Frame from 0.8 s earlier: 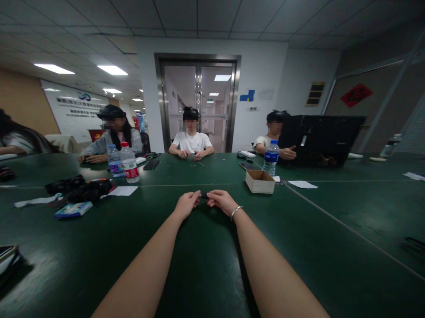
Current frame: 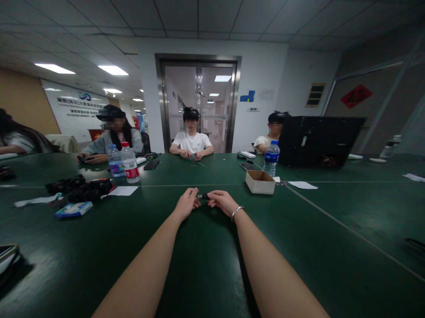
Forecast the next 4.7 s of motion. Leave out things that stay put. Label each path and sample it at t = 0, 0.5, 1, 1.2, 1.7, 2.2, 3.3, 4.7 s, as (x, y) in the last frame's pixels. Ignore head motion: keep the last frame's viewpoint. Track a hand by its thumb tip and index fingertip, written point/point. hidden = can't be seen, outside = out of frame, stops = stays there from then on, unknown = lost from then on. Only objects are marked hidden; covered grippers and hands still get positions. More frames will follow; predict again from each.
left hand: (197, 189)/(198, 193) (199, 192)/(197, 192) (200, 194)/(200, 193) (201, 193)/(201, 192) (199, 193)/(202, 194) (199, 194)/(202, 195) (201, 194)/(201, 191) (202, 197)/(202, 197)
right hand: (207, 195)/(207, 196) (206, 196)/(207, 196) (206, 197)/(207, 197) (206, 197)/(207, 196) (206, 198)/(206, 196) (206, 199)/(205, 197) (207, 199)/(206, 195) (203, 204)/(202, 198)

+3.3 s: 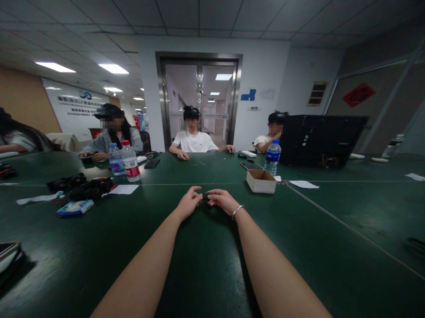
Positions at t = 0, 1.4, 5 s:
left hand: (201, 193)/(202, 190) (202, 196)/(203, 196) (203, 200)/(204, 201)

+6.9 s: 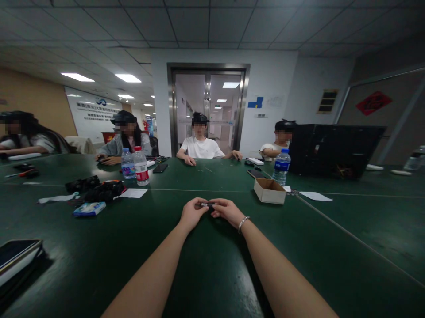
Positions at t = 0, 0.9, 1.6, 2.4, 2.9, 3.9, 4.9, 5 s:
left hand: (208, 208)/(207, 203) (209, 206)/(207, 203) (208, 202)/(208, 206) (210, 205)/(207, 202) (209, 201)/(207, 204) (207, 200)/(207, 208) stops

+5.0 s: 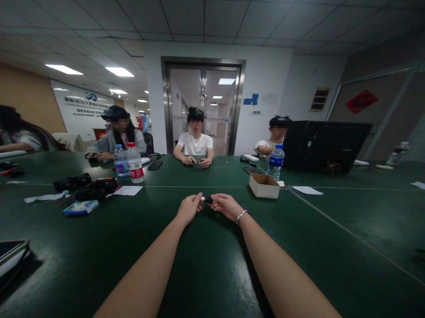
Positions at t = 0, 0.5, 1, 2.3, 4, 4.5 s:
left hand: (202, 194)/(202, 202) (204, 200)/(200, 192) (201, 197)/(201, 195) (203, 201)/(202, 195) unknown

